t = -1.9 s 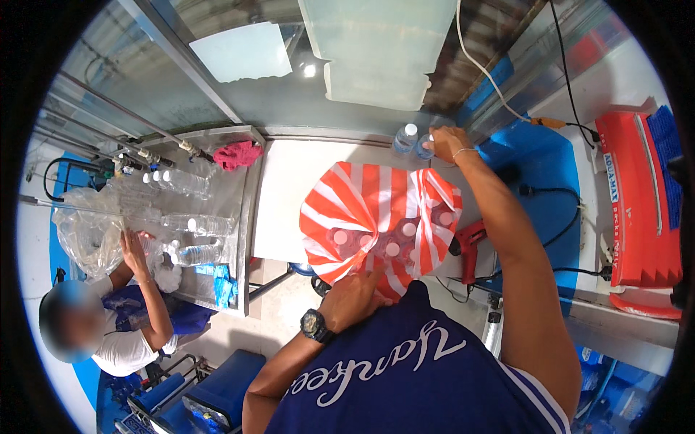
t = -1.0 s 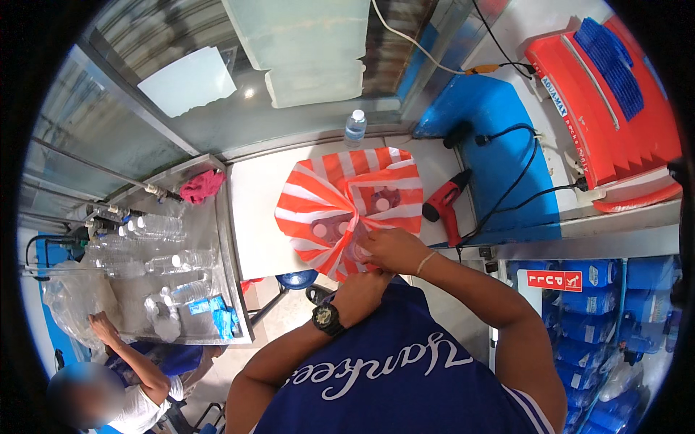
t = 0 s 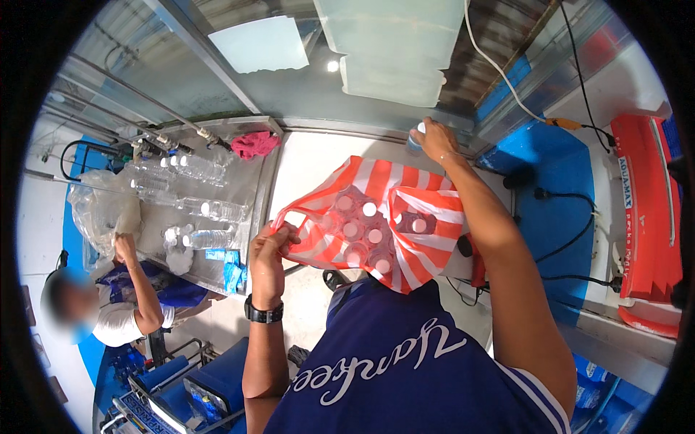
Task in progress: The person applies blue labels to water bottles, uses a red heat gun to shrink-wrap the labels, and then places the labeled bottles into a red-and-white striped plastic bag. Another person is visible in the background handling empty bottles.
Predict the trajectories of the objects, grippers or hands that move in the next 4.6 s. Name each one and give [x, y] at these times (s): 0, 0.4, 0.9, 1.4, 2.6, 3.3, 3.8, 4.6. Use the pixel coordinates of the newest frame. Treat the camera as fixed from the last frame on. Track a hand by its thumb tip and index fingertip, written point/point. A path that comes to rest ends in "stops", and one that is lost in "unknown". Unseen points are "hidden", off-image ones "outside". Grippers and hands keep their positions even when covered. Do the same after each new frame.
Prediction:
red-and-white striped plastic bag: [375, 225] [369, 225] [383, 219] [381, 223] [399, 223] [398, 197] [403, 206] [394, 207]
water bottle with blue label: [417, 138] [396, 198] hidden hidden hidden hidden hidden hidden
left hand: [283, 228]/[296, 227] [287, 221]/[299, 205] [310, 212]/[319, 194] [320, 210]/[330, 191] [301, 229]/[311, 243] [298, 119]/[309, 136] [282, 191]/[292, 206] [311, 168]/[331, 160]
right hand: [412, 131]/[425, 125] [428, 220]/[438, 183] [331, 251]/[321, 239] [344, 246]/[345, 246] [489, 229]/[489, 246] [499, 146]/[493, 161] [498, 232]/[490, 247] [432, 196]/[449, 162]

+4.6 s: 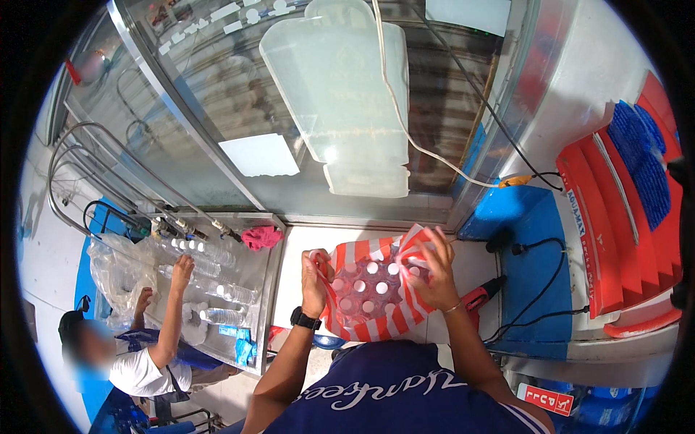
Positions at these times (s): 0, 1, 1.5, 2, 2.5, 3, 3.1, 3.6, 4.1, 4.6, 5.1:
left hand: [305, 260]/[322, 253] [366, 272]/[359, 265] [361, 279]/[366, 272] [364, 280]/[367, 279] [342, 275]/[345, 269] [376, 288]/[370, 306] [374, 283]/[381, 300] [377, 273]/[370, 289] [355, 293]/[350, 296] [379, 277]/[369, 295] [389, 305]/[382, 304]
right hand: [406, 274]/[419, 244] [370, 283]/[372, 271] [371, 298]/[377, 290] [372, 287]/[379, 285] [402, 304]/[405, 300] [398, 259]/[395, 277] [387, 263]/[384, 282] [388, 260]/[393, 282] [419, 275]/[418, 293] [394, 274]/[404, 289] [399, 278]/[408, 293]

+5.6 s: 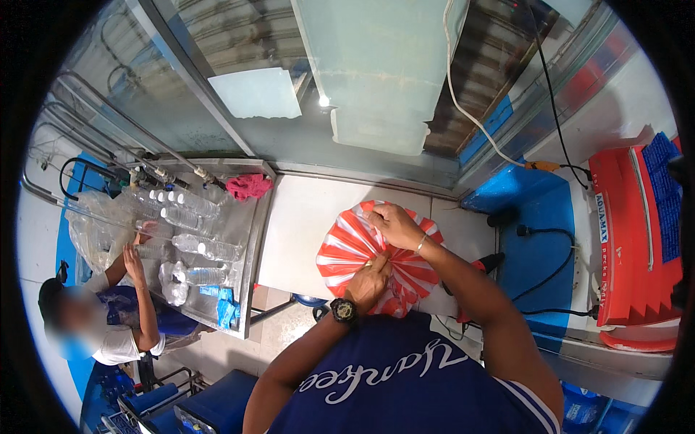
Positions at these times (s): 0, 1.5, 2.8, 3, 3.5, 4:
left hand: [385, 278]/[387, 264] [388, 255]/[379, 255] [354, 241]/[362, 247] [371, 266]/[368, 267] [386, 261]/[385, 254] [378, 263]/[375, 269]
right hand: [367, 214]/[371, 225] [387, 267]/[387, 275] [389, 263]/[388, 260] [384, 256]/[384, 254] [381, 266]/[383, 255] [383, 270]/[389, 251]

